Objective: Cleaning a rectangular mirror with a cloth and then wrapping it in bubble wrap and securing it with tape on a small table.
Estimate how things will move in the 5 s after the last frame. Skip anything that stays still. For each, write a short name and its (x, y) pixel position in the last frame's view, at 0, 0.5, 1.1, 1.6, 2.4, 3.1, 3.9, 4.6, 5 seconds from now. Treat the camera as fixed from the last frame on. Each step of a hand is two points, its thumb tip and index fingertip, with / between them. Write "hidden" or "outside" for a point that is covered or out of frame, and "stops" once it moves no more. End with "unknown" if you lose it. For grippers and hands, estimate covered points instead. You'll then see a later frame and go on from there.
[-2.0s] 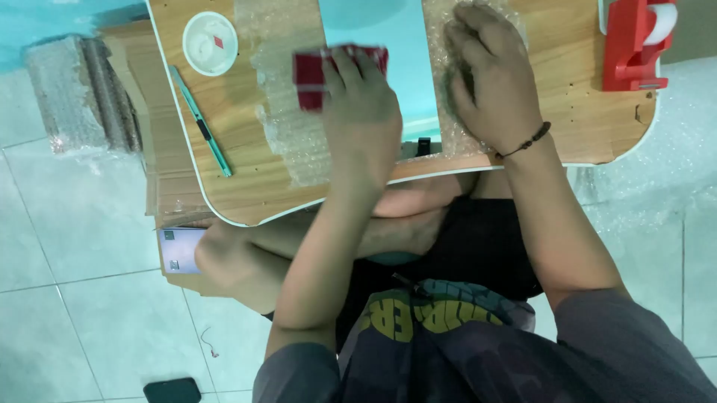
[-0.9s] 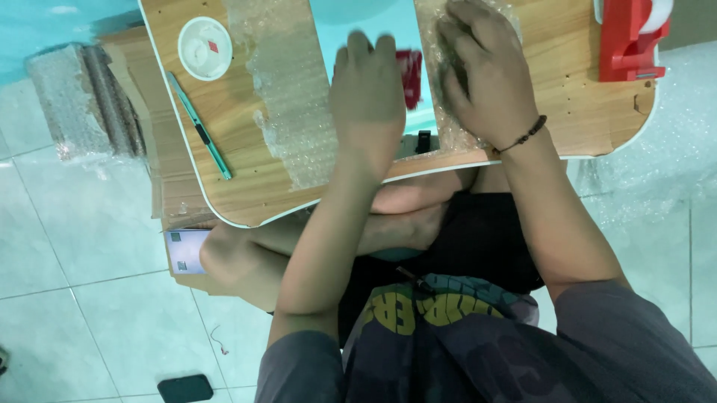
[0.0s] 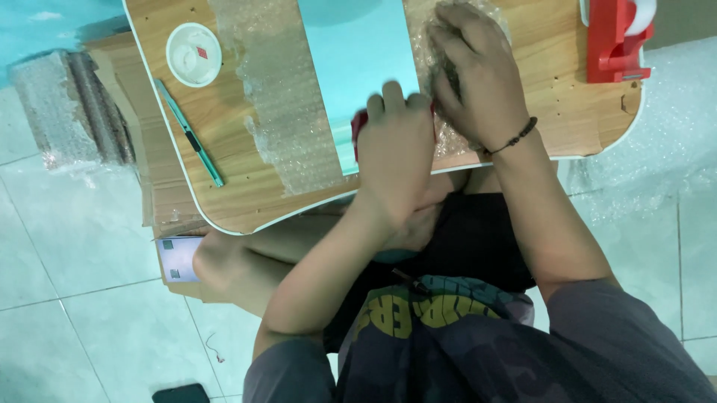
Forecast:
red checkered cloth: (387, 125) (419, 18) (379, 14) (388, 141) (345, 100) (358, 164) (323, 6) (351, 137) (380, 207)
left hand: (425, 139)/(412, 120) (411, 34)/(399, 40) (406, 11)/outside (401, 153)/(380, 124) (338, 98)/(337, 77) (362, 193)/(362, 159) outside (360, 162)/(356, 133) (372, 225)/(377, 208)

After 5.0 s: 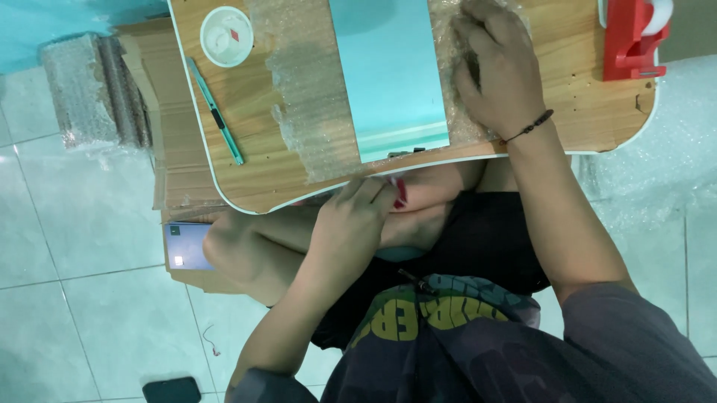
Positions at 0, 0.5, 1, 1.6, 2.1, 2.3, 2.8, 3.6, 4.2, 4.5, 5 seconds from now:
red checkered cloth: (394, 193) (364, 9) (377, 11) (388, 104) (420, 160) (377, 15) (403, 81) (434, 161) outside (427, 14) (439, 52)
left hand: (386, 210)/(392, 193) (340, 0)/outside (366, 5)/outside (395, 123)/(398, 117) (449, 205)/(421, 182) (361, 28)/(365, 33) outside/(408, 15) (434, 198)/(439, 173) outside unknown

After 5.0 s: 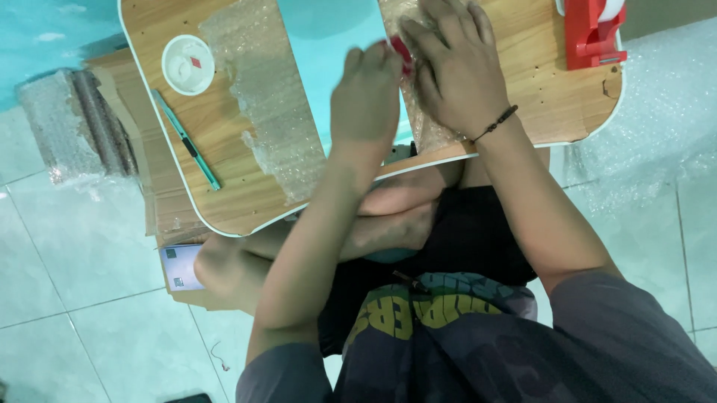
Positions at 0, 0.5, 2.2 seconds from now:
red checkered cloth: (397, 56) (456, 228) (226, 106)
left hand: (389, 76)/(395, 60) (440, 234)/(451, 229) (215, 105)/(204, 86)
right hand: (418, 65)/(406, 23) (425, 62)/(408, 24) (396, 7)/(393, 7)

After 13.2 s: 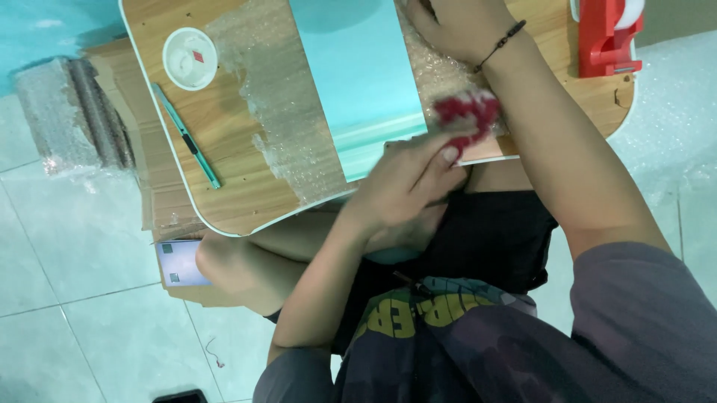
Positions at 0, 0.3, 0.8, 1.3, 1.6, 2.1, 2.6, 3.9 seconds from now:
red checkered cloth: (465, 119) (336, 127) (314, 64) (362, 56) (384, 44) (346, 77) (310, 47) (296, 10)
left hand: (452, 159)/(461, 130) (308, 152)/(318, 128) (363, 107)/(336, 59) (381, 92)/(377, 41) (418, 84)/(392, 28) (326, 77)/(348, 54) (351, 79)/(330, 37) (329, 38)/outside

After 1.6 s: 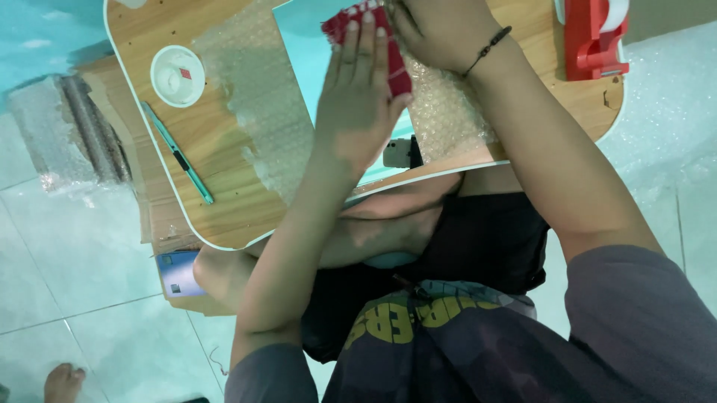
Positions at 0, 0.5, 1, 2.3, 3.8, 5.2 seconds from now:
red checkered cloth: (370, 49) (329, 85) (296, 53) (280, 16) (225, 41) outside
left hand: (406, 89)/(378, 32) (309, 86)/(332, 62) (338, 85)/(316, 43) (314, 44)/(293, 4) (234, 16)/(224, 7) (269, 10)/outside
right hand: (397, 7)/(397, 2) (398, 6)/outside (395, 7)/outside (398, 11)/outside outside (334, 47)/outside

